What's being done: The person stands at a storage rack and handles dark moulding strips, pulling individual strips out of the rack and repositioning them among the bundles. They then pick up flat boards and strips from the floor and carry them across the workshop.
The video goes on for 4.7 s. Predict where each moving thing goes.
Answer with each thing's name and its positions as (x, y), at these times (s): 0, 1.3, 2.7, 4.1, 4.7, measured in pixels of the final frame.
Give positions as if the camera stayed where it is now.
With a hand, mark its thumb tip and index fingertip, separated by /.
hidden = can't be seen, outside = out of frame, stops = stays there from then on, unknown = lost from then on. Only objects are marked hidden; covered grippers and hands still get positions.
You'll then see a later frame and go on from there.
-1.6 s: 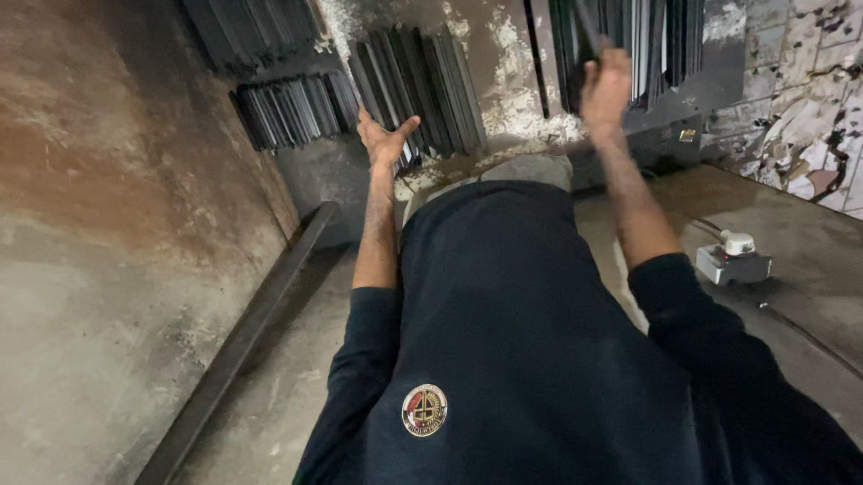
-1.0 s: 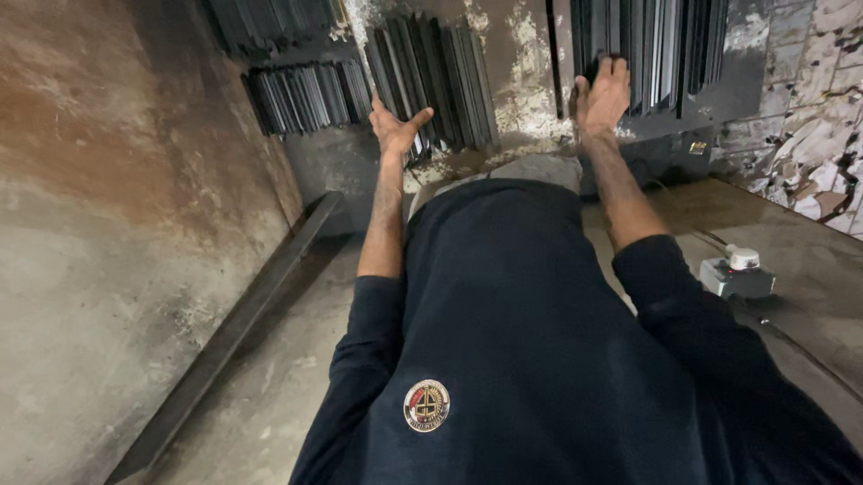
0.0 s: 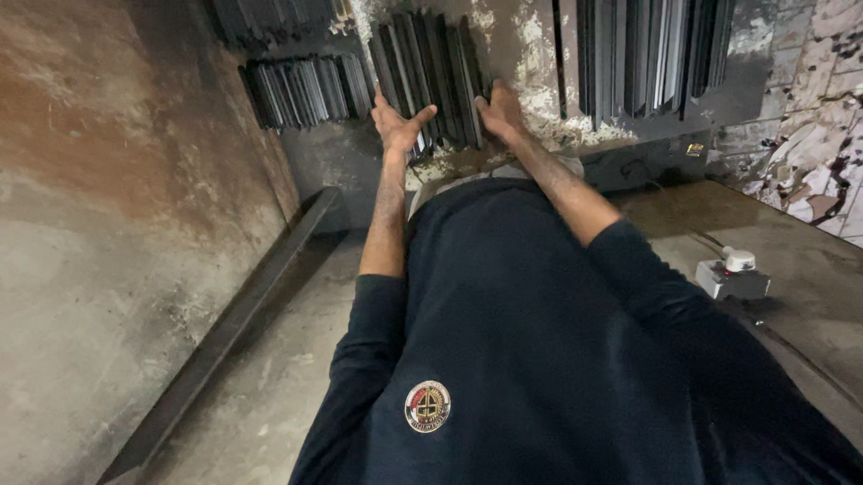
right hand: (454, 79)/(479, 64) (425, 105)/(464, 70) (662, 2)/outside (523, 58)/(533, 32) (608, 18)/outside

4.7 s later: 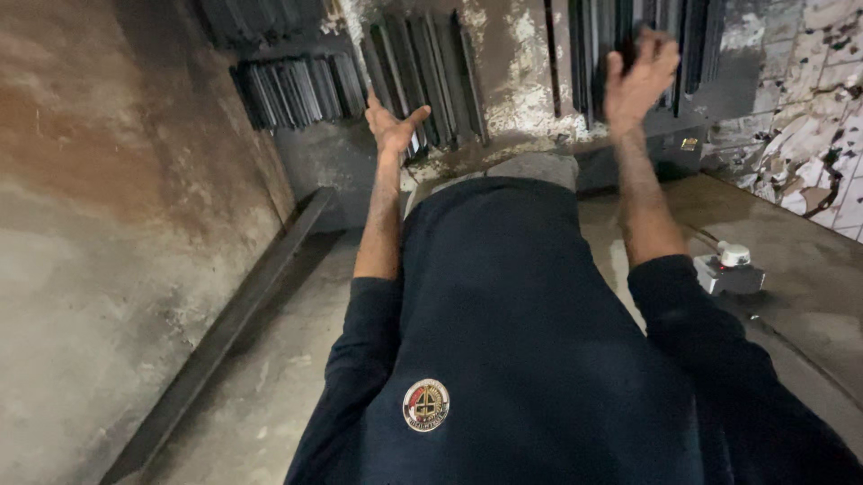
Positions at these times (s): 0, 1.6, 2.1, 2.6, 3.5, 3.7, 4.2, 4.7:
right hand: (601, 19)/outside outside (420, 73)/(456, 31) (425, 80)/(451, 35) (419, 87)/(436, 40) (437, 73)/(436, 53) (637, 4)/outside (539, 15)/outside

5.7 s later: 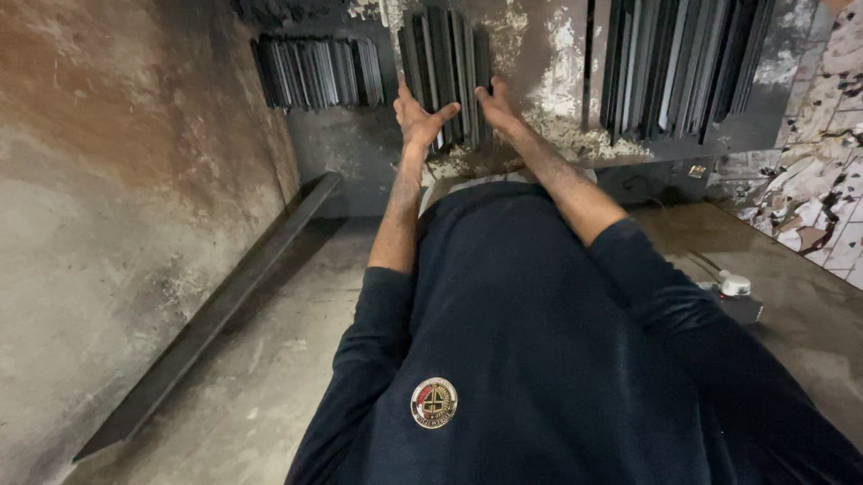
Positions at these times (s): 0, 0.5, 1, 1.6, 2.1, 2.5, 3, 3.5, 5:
dark moulding strip: hidden hidden hidden hidden hidden hidden (523, 72) (490, 64) hidden
right hand: (456, 59)/(466, 53) (682, 40)/outside (606, 17)/(626, 2) (446, 73)/(462, 45) (629, 47)/(634, 9) (702, 25)/outside (476, 72)/(492, 44) (473, 83)/(491, 22) (468, 86)/(497, 39)

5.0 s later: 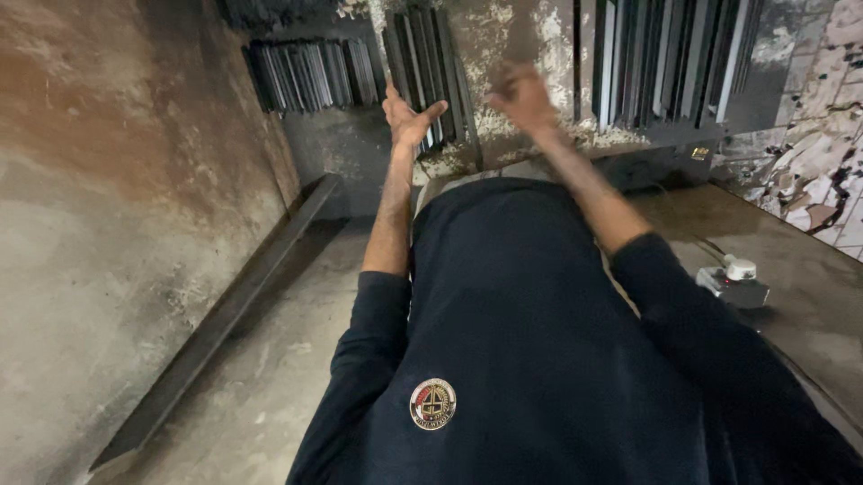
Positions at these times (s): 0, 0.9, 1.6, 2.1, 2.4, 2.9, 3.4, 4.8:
dark moulding strip: hidden hidden hidden hidden hidden hidden (627, 27) (495, 42)
right hand: (459, 81)/(487, 32) (442, 83)/(466, 30) (425, 83)/(464, 28) (434, 80)/(462, 52) (448, 70)/(469, 55) (654, 29)/(677, 8) (624, 21)/outside (462, 101)/(480, 37)

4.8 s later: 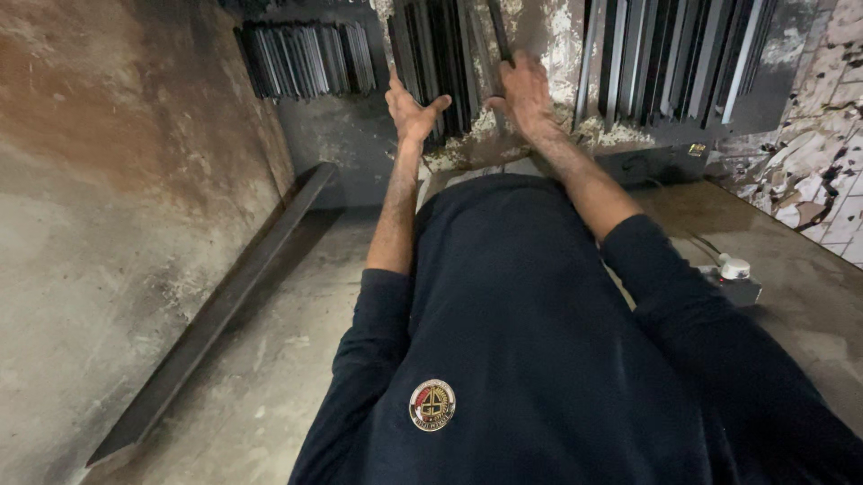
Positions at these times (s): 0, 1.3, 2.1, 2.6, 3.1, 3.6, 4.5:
right hand: (467, 96)/(487, 31) (669, 38)/outside (567, 40)/(589, 25) (417, 81)/(440, 27) (447, 54)/outside (412, 84)/(451, 34) (627, 35)/outside

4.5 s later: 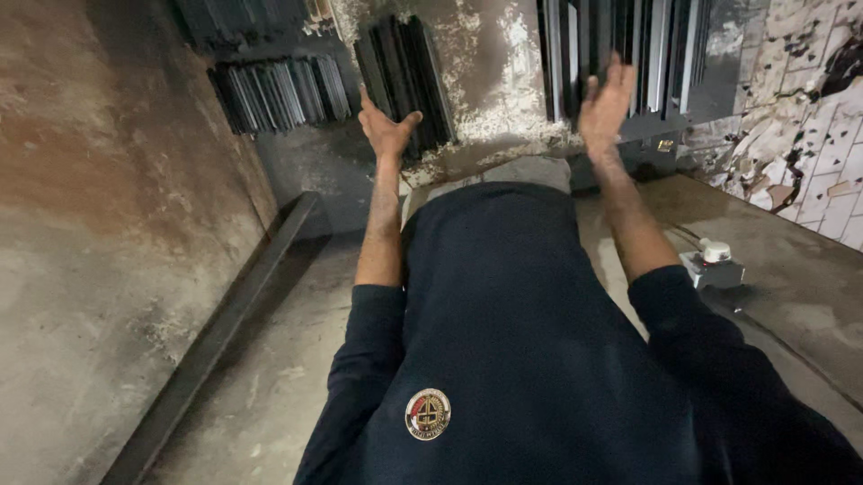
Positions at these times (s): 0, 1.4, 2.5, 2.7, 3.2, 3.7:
right hand: (584, 36)/outside (486, 59)/(487, 35) (387, 95)/(400, 14) (398, 88)/(412, 9) (415, 81)/(422, 31) (615, 13)/outside

